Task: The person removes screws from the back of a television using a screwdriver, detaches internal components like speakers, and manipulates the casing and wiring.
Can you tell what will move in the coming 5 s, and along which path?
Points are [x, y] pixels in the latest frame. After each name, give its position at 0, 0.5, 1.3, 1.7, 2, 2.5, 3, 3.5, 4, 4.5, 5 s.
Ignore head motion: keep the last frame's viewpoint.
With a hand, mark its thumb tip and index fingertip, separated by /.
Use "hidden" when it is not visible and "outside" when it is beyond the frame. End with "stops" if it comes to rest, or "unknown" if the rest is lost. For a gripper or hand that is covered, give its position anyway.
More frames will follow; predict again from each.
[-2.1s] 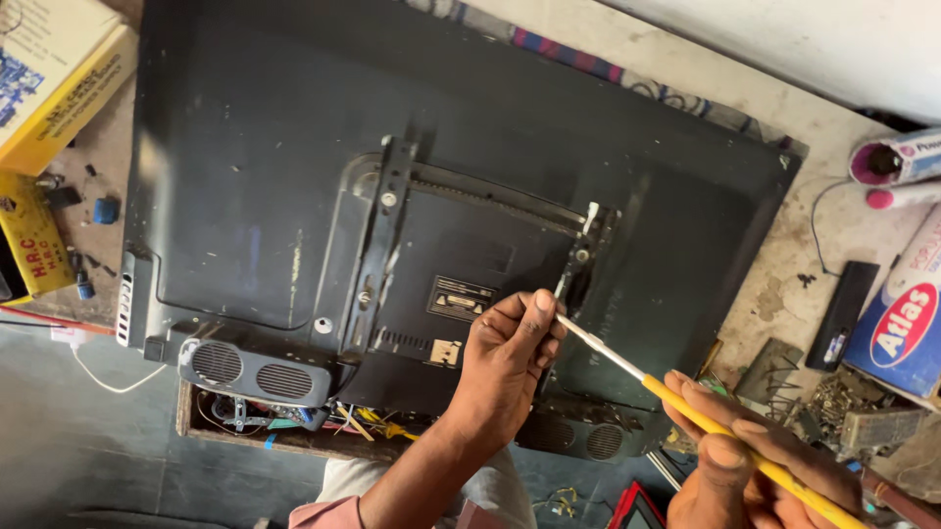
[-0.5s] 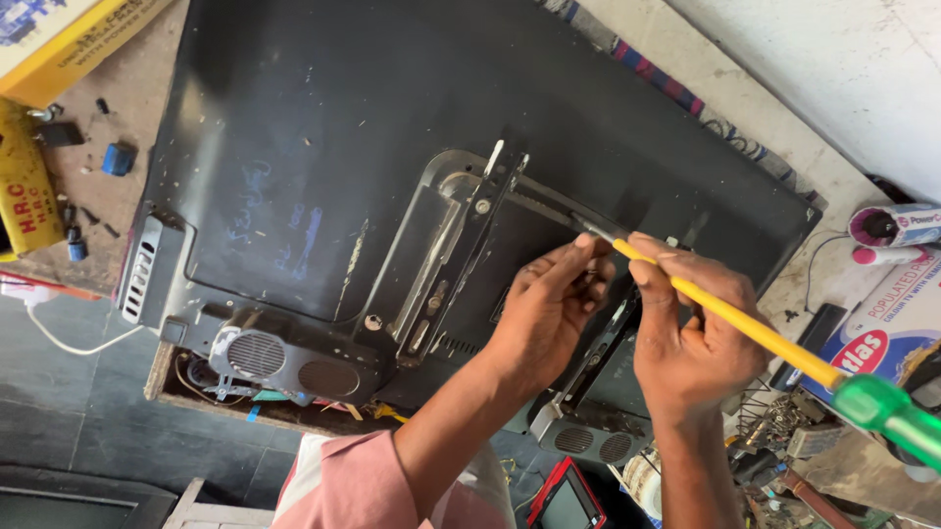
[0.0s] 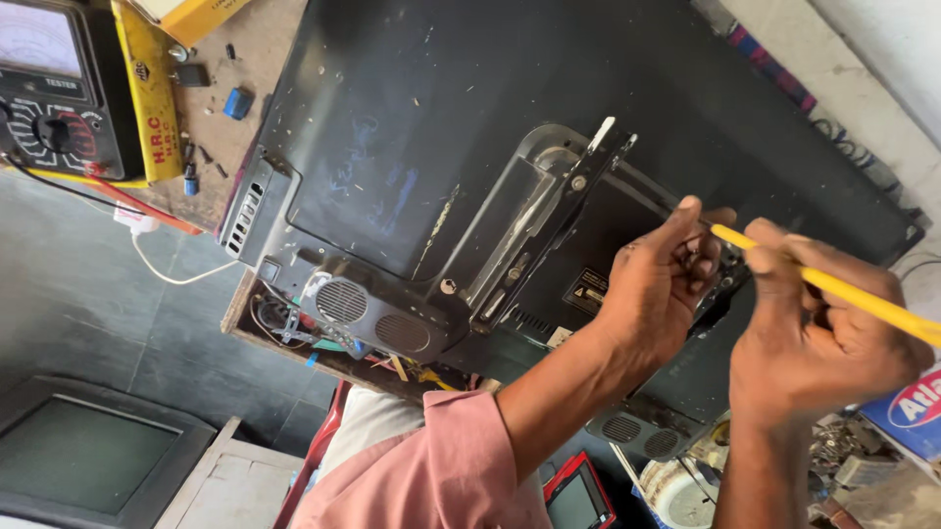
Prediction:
long screwdriver with yellow shaft and green handle: [853, 295] [922, 321] outside outside outside outside outside outside outside outside outside
left hand: [700, 208]/[706, 234] [711, 195]/[719, 225] [603, 297]/[603, 293] [585, 303]/[589, 293] [579, 291]/[589, 284] [566, 280]/[572, 267] [548, 233]/[554, 244] [627, 166]/[636, 184] [622, 151]/[630, 172] [610, 143]/[635, 173] [568, 152]/[587, 162]
right hand: [760, 239]/[797, 234] [775, 253]/[820, 241] [798, 227]/[819, 211] [812, 222]/[842, 210] [802, 186]/[833, 190] [820, 176]/[841, 170] [848, 170]/[856, 175] outside/[923, 291] [907, 282]/[905, 297] [892, 236]/outside [837, 131]/[874, 140]

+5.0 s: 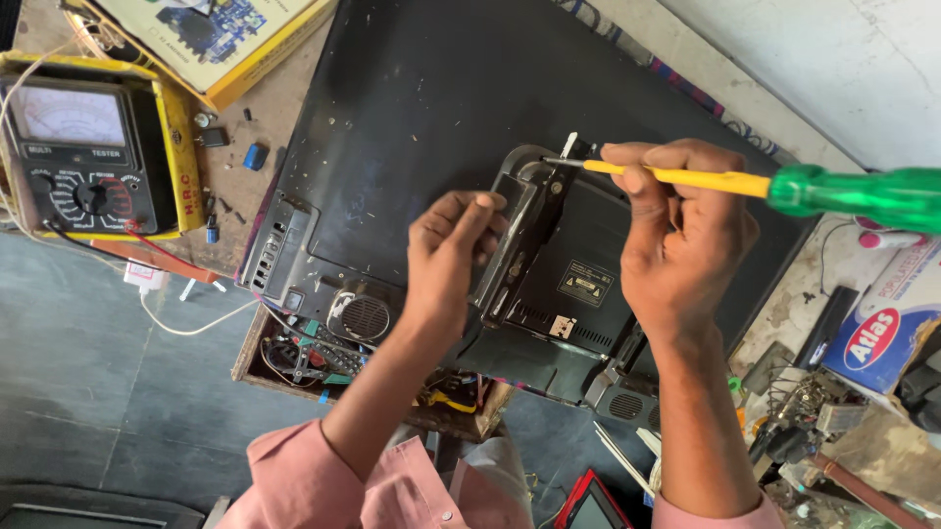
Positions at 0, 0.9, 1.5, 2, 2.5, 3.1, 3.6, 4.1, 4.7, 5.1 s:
long screwdriver with yellow shaft and green handle: [765, 187] [762, 165] [704, 131] [590, 153] [613, 220] [651, 329] outside outside outside outside
left hand: [486, 198]/[501, 204] [584, 182]/[578, 163] [578, 157]/[587, 131] [561, 164]/[558, 146] [368, 318]/[373, 301] [443, 382]/[462, 372] [437, 357]/[449, 378] [436, 354]/[448, 369] [390, 344]/[461, 349] [387, 345]/[455, 351]
right hand: [635, 160]/[655, 163] [607, 165]/[634, 142] [598, 148]/[644, 143] [606, 171]/[626, 160] [652, 199]/[668, 200] [642, 322]/[665, 316] outside/[644, 519] [567, 519]/[595, 487] [477, 464]/[492, 453] [450, 451]/[462, 441]

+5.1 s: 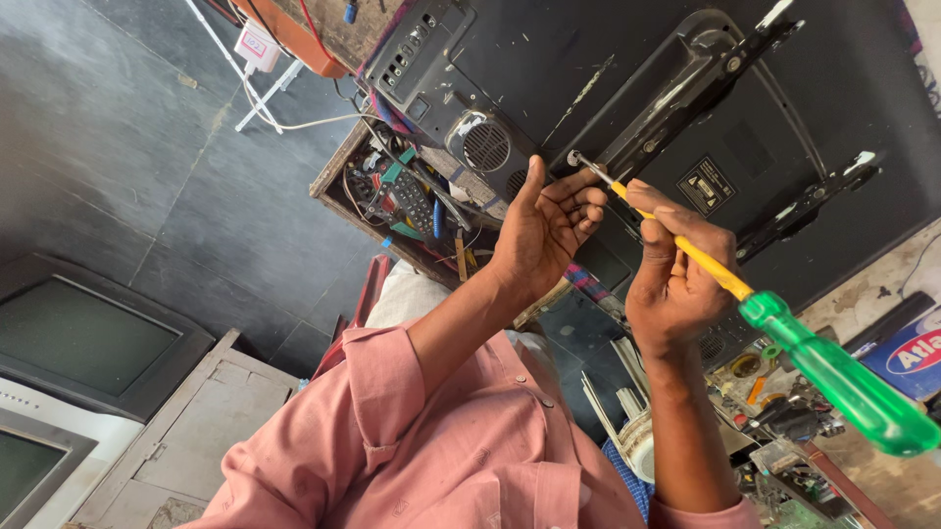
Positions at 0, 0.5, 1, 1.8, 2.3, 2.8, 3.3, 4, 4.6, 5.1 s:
long screwdriver with yellow shaft and green handle: [753, 301] [738, 283] [733, 235] [706, 236] [732, 203] [633, 190] [692, 100] [609, 106] [447, 120] [352, 37]
left hand: [531, 156]/[597, 176] [538, 159]/[599, 176] [606, 187]/[607, 165] [589, 188]/[603, 164] [548, 154]/[569, 119] [417, 170]/[438, 156] [411, 155]/[423, 172] [390, 149]/[409, 164] [349, 118]/[388, 120] [344, 132]/[315, 68]
right hand: [652, 218]/[668, 210] [637, 205]/[647, 200] [587, 180]/[634, 164] [590, 184]/[612, 151] [610, 151]/[619, 144] [607, 163]/[591, 145] [611, 121]/[623, 101] unknown

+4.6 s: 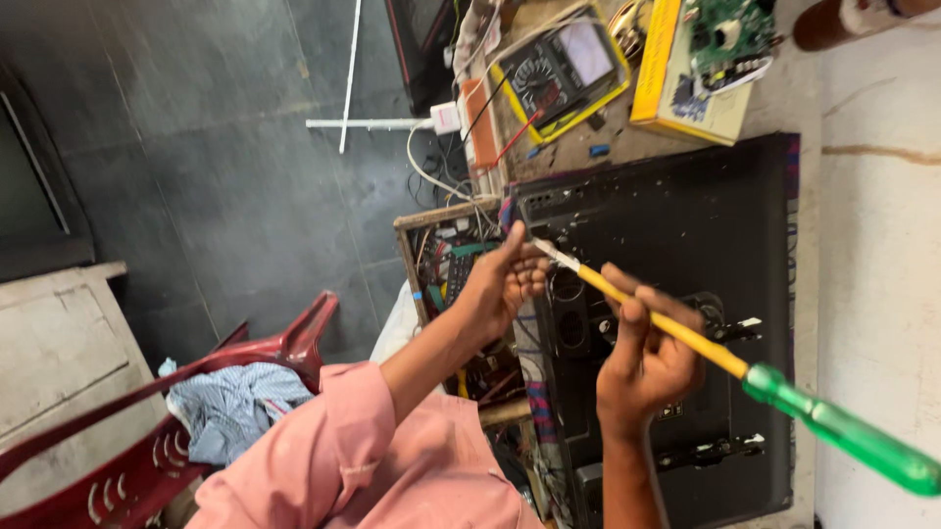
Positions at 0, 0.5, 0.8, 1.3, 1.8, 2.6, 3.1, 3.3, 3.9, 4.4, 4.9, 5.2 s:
long screwdriver with yellow shaft and green handle: [743, 370] [641, 248] [632, 243] [613, 234] [591, 219] [583, 229] [585, 226] [590, 222] [635, 405] outside [738, 519] outside
left hand: [516, 231]/[537, 249] [496, 230]/[514, 185] [496, 232]/[519, 194] [514, 232]/[527, 201] [524, 226]/[526, 218] [523, 230]/[519, 219] [529, 225]/[513, 217] [531, 222]/[520, 215] [622, 298]/[648, 280] [641, 491]/[648, 486] [634, 496]/[631, 485] [665, 478]/[648, 458]
right hand: [631, 296]/[642, 287] [558, 221]/[563, 216] [553, 220]/[556, 213] [527, 219]/[545, 217] [522, 221]/[531, 205] [517, 220]/[531, 214] [522, 220]/[529, 210] [537, 213]/[537, 206] [638, 379]/[682, 367] outside/[756, 527] [747, 508]/[745, 498] outside

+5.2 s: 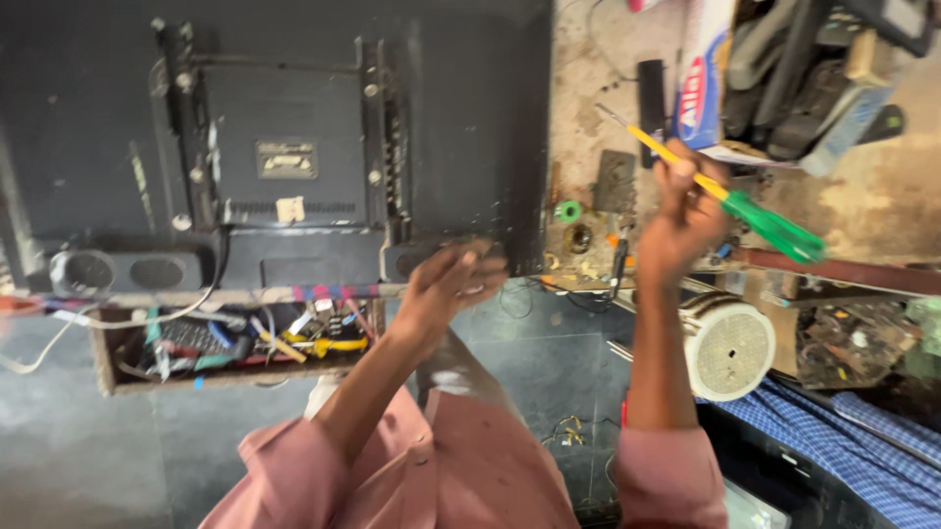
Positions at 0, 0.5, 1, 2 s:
long screwdriver with yellow shaft and green handle: [716, 190] [704, 402] [757, 436] [777, 451]
left hand: [470, 258]/[486, 248] [516, 231]/[527, 221] [533, 261]/[534, 263] [583, 295]/[594, 290]
right hand: [687, 166]/[687, 153] [653, 357]/[647, 340] [716, 398]/[706, 380] [746, 419]/[736, 405]

